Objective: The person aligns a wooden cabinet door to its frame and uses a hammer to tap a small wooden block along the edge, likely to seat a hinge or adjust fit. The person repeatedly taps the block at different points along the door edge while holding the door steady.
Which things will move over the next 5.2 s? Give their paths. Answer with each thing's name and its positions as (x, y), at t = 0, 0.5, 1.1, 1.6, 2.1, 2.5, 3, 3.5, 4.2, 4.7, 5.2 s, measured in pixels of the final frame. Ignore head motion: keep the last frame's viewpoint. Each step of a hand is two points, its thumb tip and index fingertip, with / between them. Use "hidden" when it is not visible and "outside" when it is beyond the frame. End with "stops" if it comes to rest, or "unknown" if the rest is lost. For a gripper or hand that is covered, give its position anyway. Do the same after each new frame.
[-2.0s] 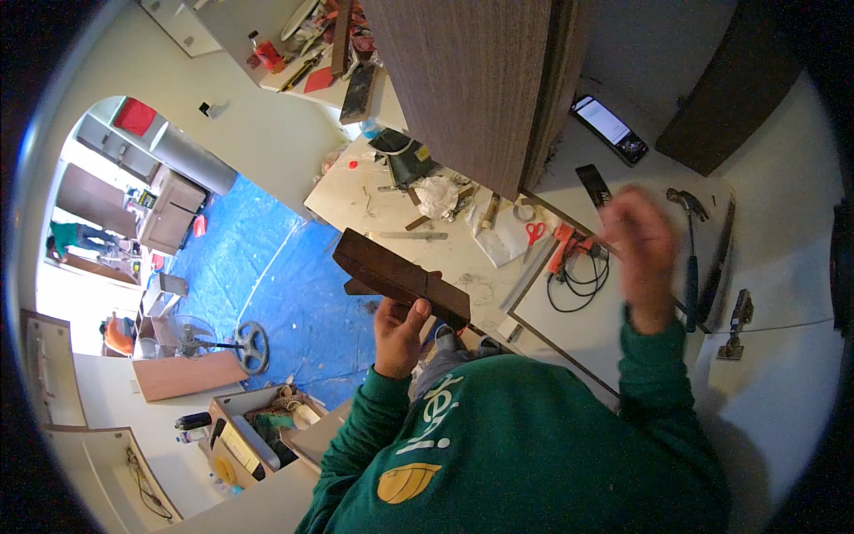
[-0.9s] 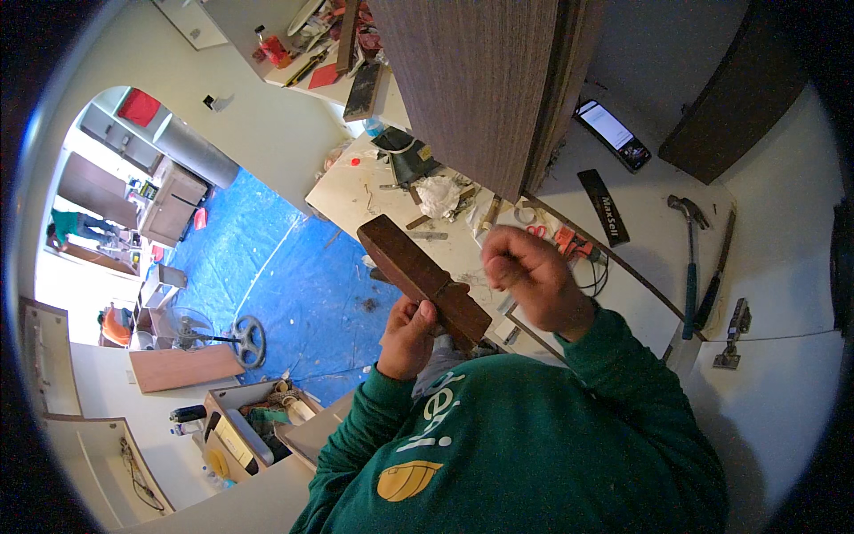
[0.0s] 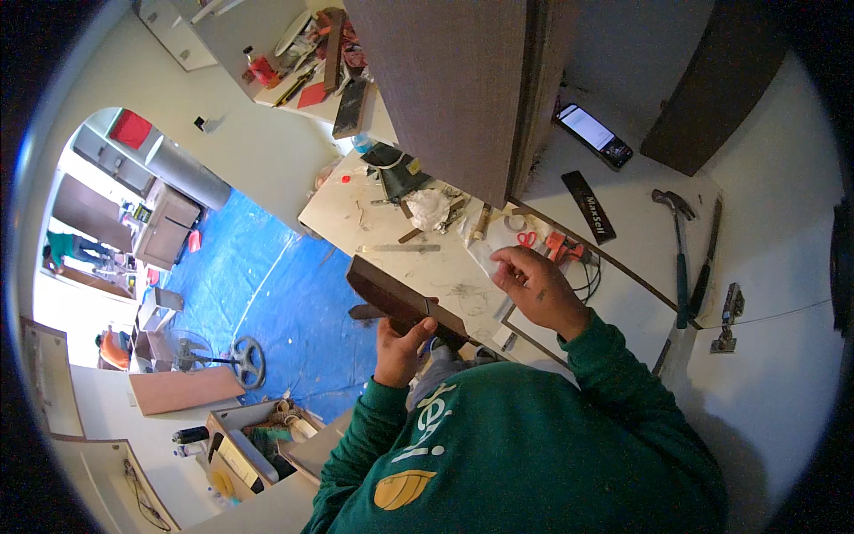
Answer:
dark wooden hand plane: (404, 302) (419, 306) (421, 278) (483, 109) (498, 53) (499, 80) (489, 123) (483, 175) (471, 222) (473, 82) (371, 255)
left hand: (429, 319)/(420, 298) (448, 327)/(437, 308) (457, 300)/(439, 280) (530, 153)/(482, 127) (550, 81)/(492, 56) (548, 89)/(501, 78) (520, 151)/(492, 138) (517, 205)/(485, 191) (498, 248)/(485, 229) (500, 112)/(496, 95) (401, 281)/(380, 253)
right hand: (495, 272)/(499, 266) (502, 191)/(516, 203) (496, 252)/(507, 246) (493, 203)/(517, 188) (501, 147)/(519, 143) (505, 160)/(517, 160) (493, 193)/(502, 194) (490, 229)/(498, 225) (481, 265)/(492, 255) (549, 160)/(539, 143) (516, 157)/(526, 163)

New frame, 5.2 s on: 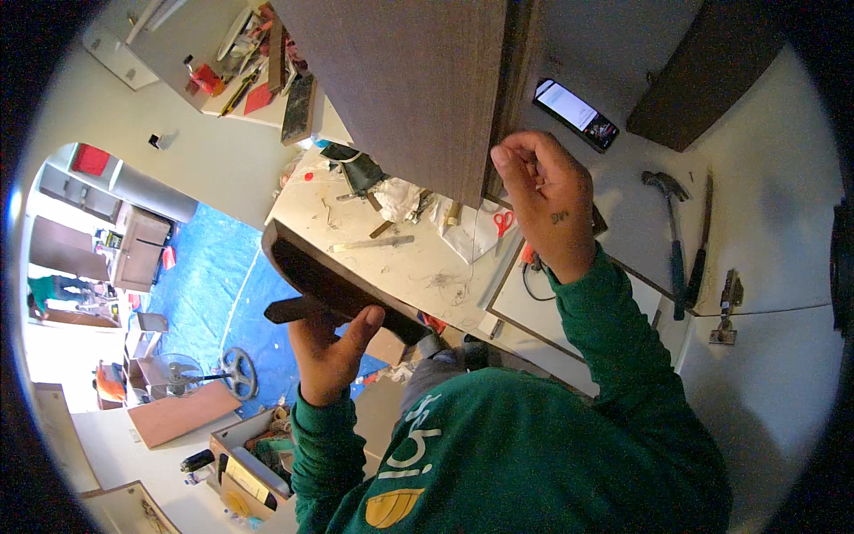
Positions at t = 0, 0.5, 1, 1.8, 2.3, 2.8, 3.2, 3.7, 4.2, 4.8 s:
dark wooden hand plane: (336, 286) (355, 305) (349, 318) (362, 318) (370, 314) (424, 212) (458, 93) (485, 76) (460, 131) (453, 204)
left hand: (374, 312)/(347, 281) (392, 329)/(371, 306) (384, 345)/(362, 318) (398, 342)/(377, 317) (406, 340)/(387, 316) (471, 247)/(440, 233) (513, 118)/(469, 112) (553, 71)/(492, 43) (509, 164)/(460, 152) (490, 228)/(461, 210)
right hand: (494, 155)/(505, 160) (486, 141)/(512, 161) (478, 221)/(464, 239) (458, 242)/(466, 235) (479, 206)/(487, 215) (451, 291)/(470, 274) (481, 182)/(500, 175) (496, 150)/(509, 141) (474, 204)/(493, 203) (469, 241)/(476, 229)

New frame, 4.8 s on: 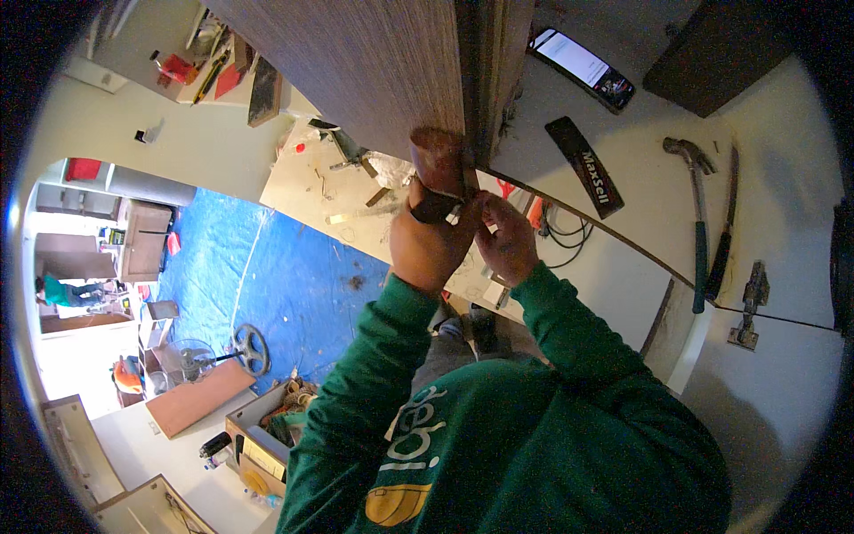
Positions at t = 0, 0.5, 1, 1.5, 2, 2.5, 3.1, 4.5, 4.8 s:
dark wooden hand plane: (442, 175) (444, 177) (419, 154) (468, 4) (513, 6) (466, 114) (445, 216) outside (471, 59)
left hand: (483, 202)/(450, 183) (470, 209)/(444, 191) (464, 199)/(433, 176) (551, 6)/outside (523, 76)/(414, 55) (504, 167)/(434, 150) (475, 247)/(446, 233) outside (515, 129)/(411, 106)
right hand: (463, 214)/(470, 200) (459, 223)/(466, 216) (443, 226)/(455, 193) (481, 119)/(482, 109) (485, 138)/(488, 116) (472, 195)/(482, 175) (462, 256)/(462, 245) (467, 106)/(477, 103) (467, 166)/(472, 150)

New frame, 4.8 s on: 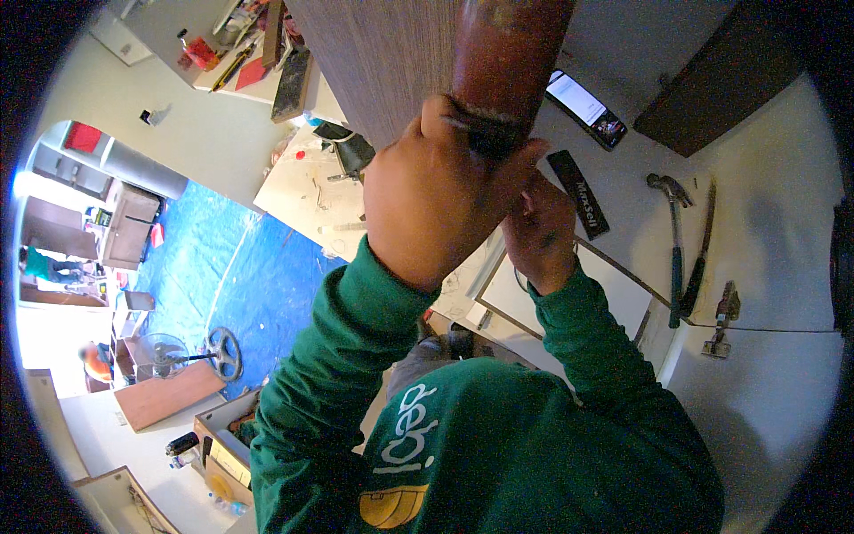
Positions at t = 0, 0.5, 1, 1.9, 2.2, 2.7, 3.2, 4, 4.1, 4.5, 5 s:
dark wooden hand plane: (503, 93) (474, 177) (404, 301) (383, 312) (382, 312) (387, 303) (385, 306) (376, 260) (381, 253) (390, 279) (391, 278)
left hand: (534, 155)/(450, 125) (497, 216)/(451, 199) (427, 312)/(417, 301) (408, 326)/(396, 317) (407, 326)/(392, 313) (410, 318)/(397, 307) (411, 320)/(401, 309) (413, 284)/(389, 267) (422, 279)/(396, 261) (425, 300)/(403, 285) (424, 301)/(400, 287)
right hand: (486, 183)/(489, 171) (476, 230)/(474, 220) (490, 242)/(491, 234) (480, 205)/(491, 209) (479, 203)/(484, 212) (482, 203)/(490, 213) (473, 214)/(466, 206) (486, 245)/(488, 233) (513, 194)/(523, 180) outside unknown

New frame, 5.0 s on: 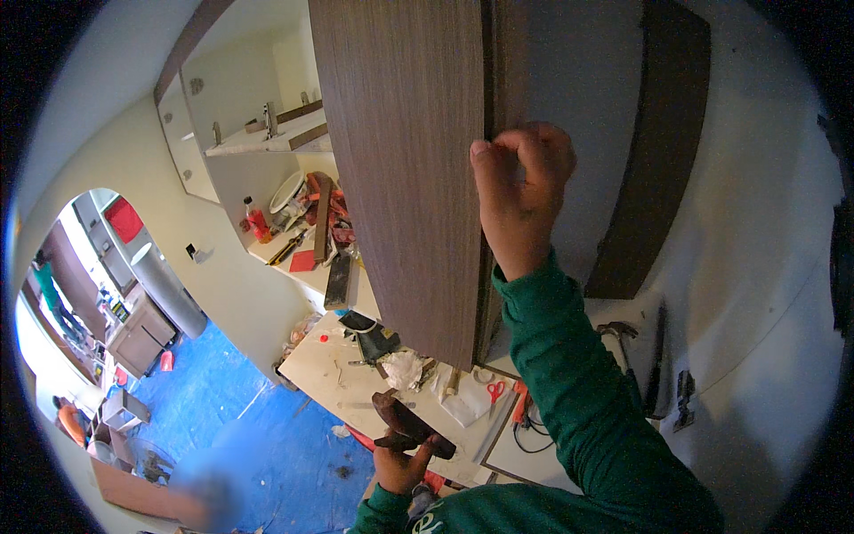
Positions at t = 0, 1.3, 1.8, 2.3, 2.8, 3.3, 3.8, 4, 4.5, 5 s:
dark wooden hand plane: (411, 425) (407, 415) (428, 381) (427, 394) (462, 99) (484, 128) (476, 165) (458, 183) (489, 217) (467, 236)
left hand: (435, 440)/(417, 431) (432, 428)/(415, 418) (454, 403)/(436, 387) (454, 413)/(434, 399) (503, 142)/(449, 129) (516, 100)/(455, 113) (502, 94)/(443, 90) (517, 96)/(454, 91) (514, 173)/(466, 177) (500, 261)/(459, 248)
right hand: (475, 145)/(495, 152) (538, 230)/(535, 227) (480, 180)/(495, 180) (487, 183)/(497, 188) (517, 281)/(516, 262) (511, 264)/(508, 260) (481, 190)/(504, 206) (486, 180)/(502, 201) (475, 252)/(488, 251) (486, 309)/(492, 307)

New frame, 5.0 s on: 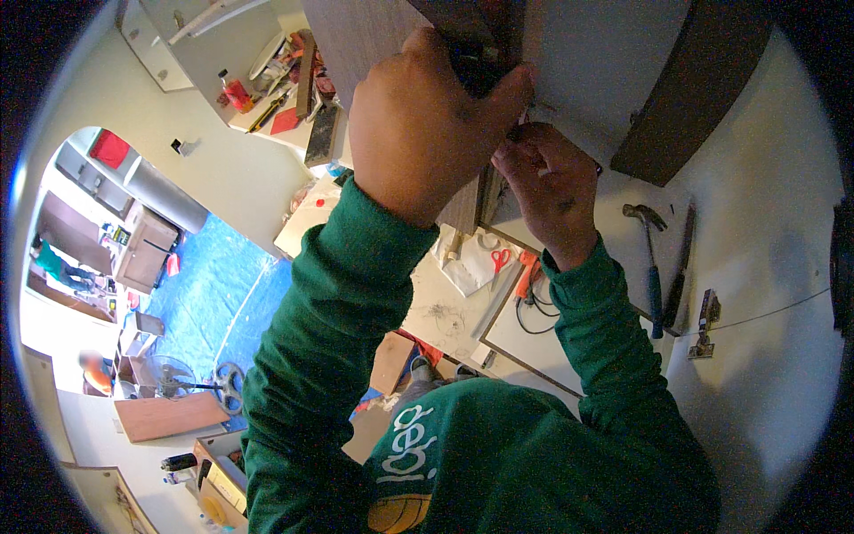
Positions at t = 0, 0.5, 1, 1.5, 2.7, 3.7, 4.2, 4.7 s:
dark wooden hand plane: (474, 53) (464, 106) (467, 135) (460, 169) (415, 301) (388, 295) (371, 296) (360, 296)
left hand: (522, 82)/(461, 65) (507, 152)/(444, 137) (502, 180)/(451, 166) (491, 208)/(451, 196) (444, 310)/(435, 299) (414, 304)/(400, 289) (396, 304)/(382, 294) (384, 305)/(369, 292)
right hand: (497, 154)/(505, 152) (482, 198)/(496, 200) (479, 220)/(490, 217) (474, 237)/(484, 233) (494, 250)/(498, 241) (511, 49)/(525, 61) (497, 173)/(508, 179) (482, 232)/(491, 235)

